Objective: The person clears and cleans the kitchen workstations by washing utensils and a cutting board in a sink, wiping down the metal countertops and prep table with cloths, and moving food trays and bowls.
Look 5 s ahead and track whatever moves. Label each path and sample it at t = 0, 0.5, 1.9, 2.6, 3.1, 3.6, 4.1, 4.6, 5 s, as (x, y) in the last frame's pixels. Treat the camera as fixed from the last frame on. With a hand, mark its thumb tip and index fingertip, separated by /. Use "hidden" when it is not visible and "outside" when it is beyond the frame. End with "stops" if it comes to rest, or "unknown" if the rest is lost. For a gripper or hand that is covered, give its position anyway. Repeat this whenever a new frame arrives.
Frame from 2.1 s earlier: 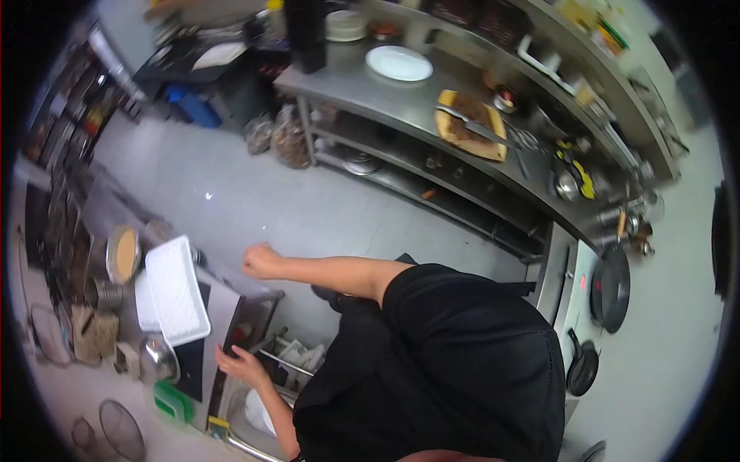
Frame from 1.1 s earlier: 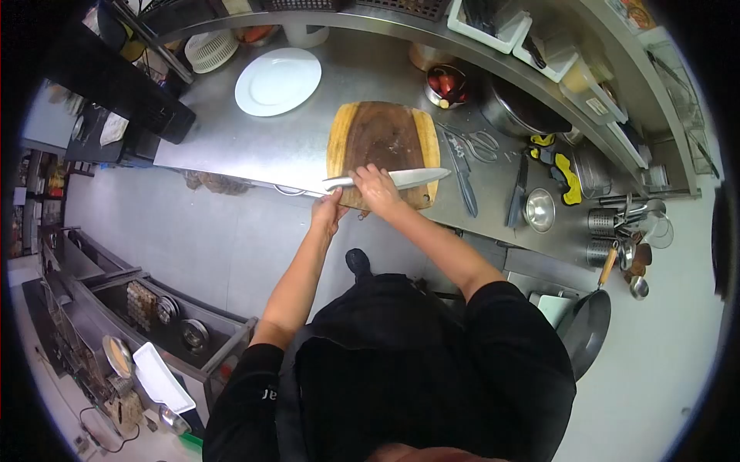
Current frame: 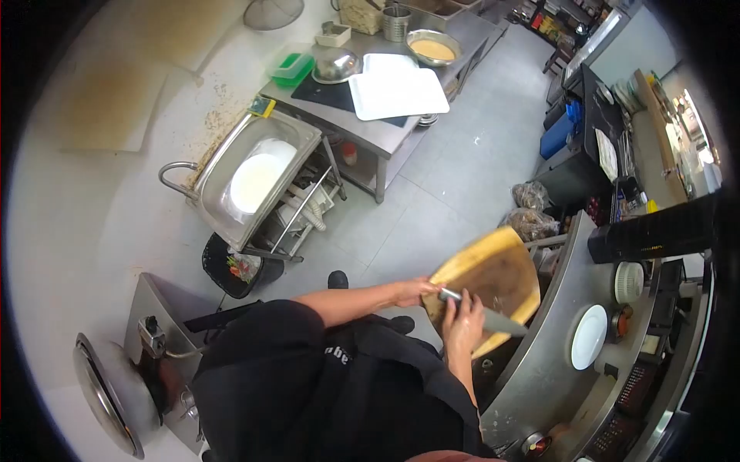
wooden cutting board: (486, 289) (287, 178) (265, 167) (277, 165) (276, 150) stops
steel-handled chef's knife: (486, 314) (294, 176) (331, 137) (533, 390) (532, 392) stops
pair of white foam trays: (398, 90) (398, 90) (398, 90) (398, 90) (398, 90) (401, 95) (402, 104) (415, 115) (499, 132)
left hand: (442, 286)/(448, 288) (270, 215)/(289, 210) (265, 198)/(258, 191) (312, 184)/(302, 175) (422, 186)/(417, 163) (385, 77)/(373, 65) (382, 79)/(367, 88) (395, 89)/(401, 93) (496, 110)/(500, 95)
right hand: (454, 302)/(467, 293) (295, 219)/(296, 207) (347, 172)/(349, 157) (511, 395)/(516, 398) (540, 267)/(542, 263) (451, 109)/(452, 125) (432, 98)/(429, 102) (453, 112)/(453, 111) (533, 168)/(530, 166)

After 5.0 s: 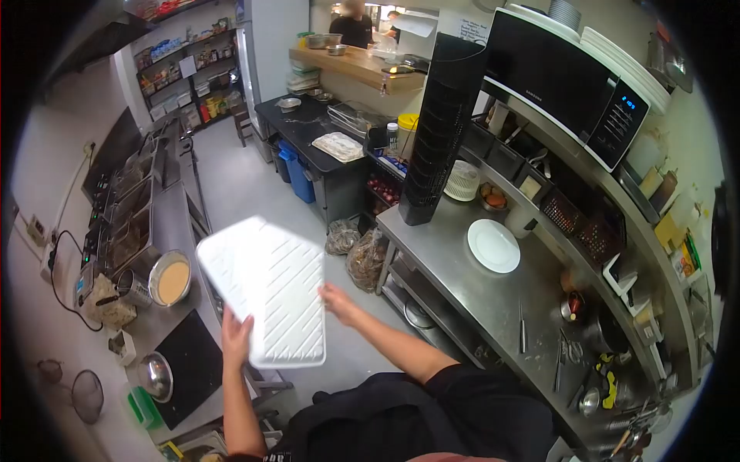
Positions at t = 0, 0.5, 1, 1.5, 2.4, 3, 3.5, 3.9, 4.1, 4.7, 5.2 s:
steel-handled chef's knife: (523, 327) (523, 327) (523, 327) (523, 327) (523, 327) (523, 327) (525, 316) (523, 314) (523, 325) (536, 338) (540, 335)
pair of white foam trays: (272, 291) (405, 250) (521, 203) (610, 163) hidden hidden hidden hidden hidden hidden hidden
kitchen scissors: (571, 348) (571, 348) (571, 348) (571, 348) (571, 348) (571, 348) (572, 348) (574, 357) (566, 370) (550, 368) (556, 346)
soiled dark-handled knife: (558, 367) (558, 367) (558, 367) (558, 367) (558, 367) (558, 367) (558, 367) (558, 367) (558, 367) (558, 367) (561, 341)
left hand: (251, 320)/(237, 300) (406, 248)/(402, 232) (512, 257)/(510, 243) (630, 205)/(624, 184) (639, 157)/(630, 138) (619, 197)/(609, 177) (539, 329)/(530, 323) (533, 332)/(527, 318) (537, 342)/(535, 341) (544, 353)/(544, 353) (551, 339)/(550, 350)
right hand: (318, 289)/(315, 285) (442, 251)/(425, 248) (554, 231)/(540, 216) (627, 186)/(613, 178) (608, 247)/(609, 245) (576, 356)/(581, 350) (578, 357)/(579, 351) (576, 363)/(579, 362) (569, 371)/(571, 372) (552, 372)/(558, 372) (563, 352)/(567, 349)

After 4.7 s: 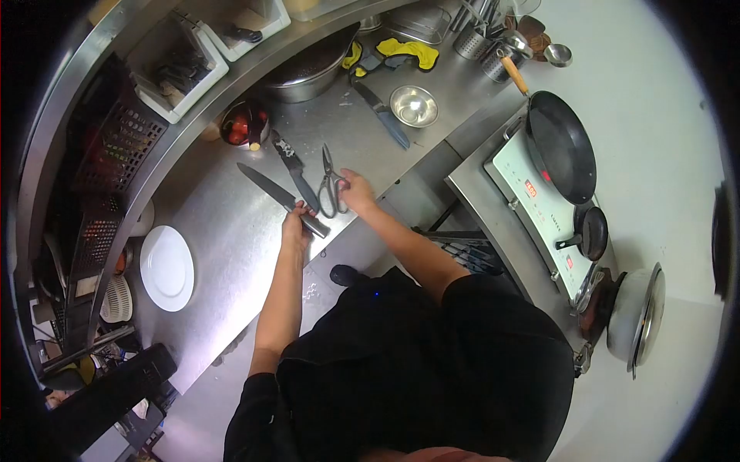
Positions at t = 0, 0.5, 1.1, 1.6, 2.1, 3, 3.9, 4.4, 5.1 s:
steel-handled chef's knife: (282, 199) (279, 192) (272, 213) (256, 383) outside hidden hidden hidden hidden
kitchen scissors: (331, 185) (298, 176) (283, 217) (267, 391) outside hidden hidden hidden hidden
soiled dark-handled knife: (295, 169) (291, 164) (265, 200) (248, 407) outside hidden hidden hidden hidden
dark blue-handled knife: (382, 113) (382, 113) (379, 110) (260, 295) outside hidden hidden hidden hidden
small empty steel bowl: (413, 106) (413, 106) (413, 106) (413, 106) (413, 106) (413, 106) (392, 111) (322, 409) hidden
left hand: (304, 209)/(304, 201) (283, 194)/(301, 192) (281, 227)/(290, 223) (279, 394)/(276, 382) outside outside (339, 223)/(308, 215) (331, 412)/(325, 411) (422, 457)/(424, 459)
right hand: (338, 186)/(341, 170) (310, 168)/(307, 156) (387, 147)/(392, 140) (298, 304)/(297, 301) outside outside (404, 112)/(405, 110) (314, 378)/(301, 372) (348, 408)/(341, 407)

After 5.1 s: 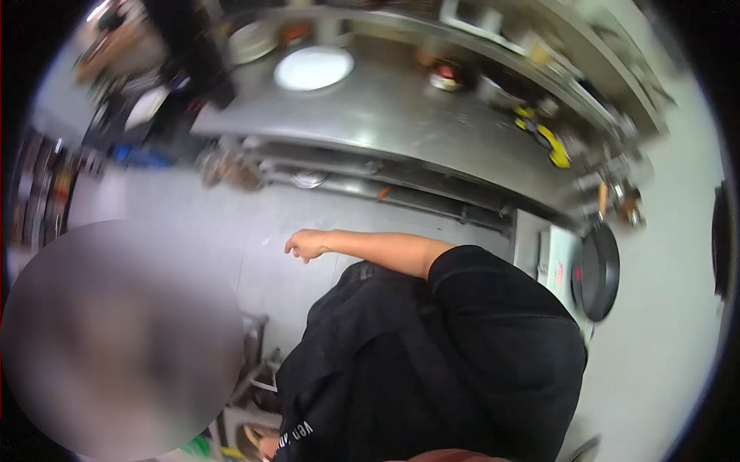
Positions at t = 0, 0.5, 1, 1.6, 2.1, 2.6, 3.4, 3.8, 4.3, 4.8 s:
grey and yellow cloth: (553, 146) (553, 146) (553, 145) (537, 158) (504, 156) (484, 166) (567, 195) (560, 177) (558, 146) (527, 143)
grey and yellow cloth: (526, 119) (526, 119) (526, 119) (526, 119) (526, 119) (526, 119) (526, 119) (529, 121) (492, 121) (482, 116)
left hand: (250, 408)/(248, 413) (344, 141)/(330, 127) (481, 129)/(485, 125) (516, 141)/(516, 140) (480, 114)/(485, 128) (464, 138)/(456, 133) (528, 137)/(539, 126) (527, 128)/(536, 119) (492, 119)/(499, 114) (483, 116)/(487, 110)
right hand: (294, 256)/(287, 253) (498, 140)/(495, 143) (558, 142)/(556, 145) (570, 138)/(563, 139) (553, 158)/(550, 159) (521, 177)/(525, 175) (578, 179)/(584, 185) (562, 158)/(567, 160) (559, 139)/(561, 130) (521, 127)/(519, 119)

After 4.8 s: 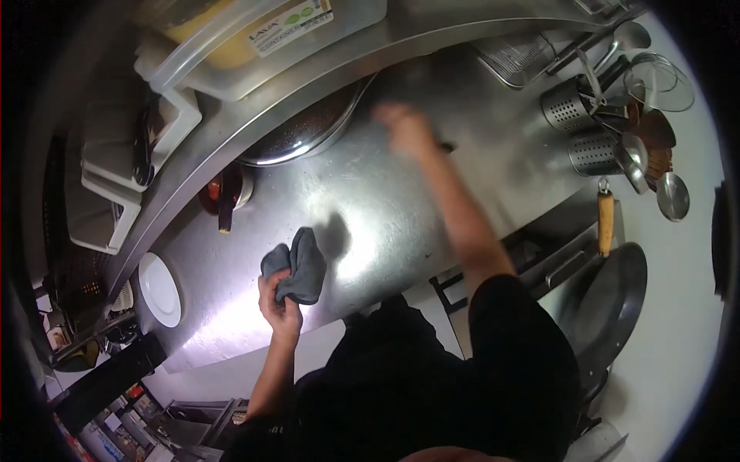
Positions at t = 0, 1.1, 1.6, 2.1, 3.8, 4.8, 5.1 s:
grey and yellow cloth: (422, 136) (291, 274) (335, 293) (447, 231) (246, 335) hidden hidden
grey and yellow cloth: (294, 268) (231, 315) (210, 380) (212, 374) (222, 358) (285, 243) (285, 243)
steel bowl of vegetables: (225, 189) (225, 189) (225, 189) (225, 189) (225, 189) (216, 193) (210, 220)
left hand: (288, 294)/(286, 272) (230, 354)/(216, 336) (213, 402)/(201, 393) (208, 394)/(203, 386) (221, 390)/(205, 378) (203, 212)/(203, 213) (198, 234)/(195, 234)
right hand: (390, 129)/(378, 116) (304, 268)/(277, 257) (334, 293)/(320, 276) (428, 205)/(440, 190) (234, 320)/(227, 313) (248, 168)/(240, 154) (243, 170)/(234, 155)

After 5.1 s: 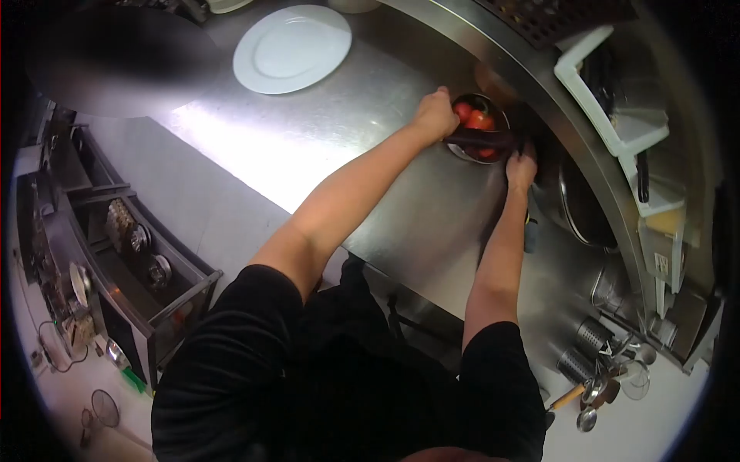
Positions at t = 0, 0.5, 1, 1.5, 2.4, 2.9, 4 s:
grey and yellow cloth: hidden (362, 154) (450, 60) (385, 89) (337, 194) (218, 151) (226, 71)
steel bowl of vegetables: (478, 128) (308, 87) (208, 179) (222, 162) (424, 58) stops
large white plate: (293, 49) (293, 49) (293, 49) (293, 49) (293, 49) (293, 49) (131, 170)
left hand: (454, 113)/(443, 102) (266, 98)/(262, 90) (181, 205)/(177, 198) (192, 187)/(188, 178) (384, 49)/(367, 50) (211, 77)/(208, 72) (107, 197)/(113, 191)
right hand: (515, 145)/(525, 133) (375, 148)/(364, 127) (446, 42)/(454, 36) (364, 79)/(349, 63) (326, 196)/(356, 183) (197, 139)/(199, 119) (210, 72)/(214, 57)

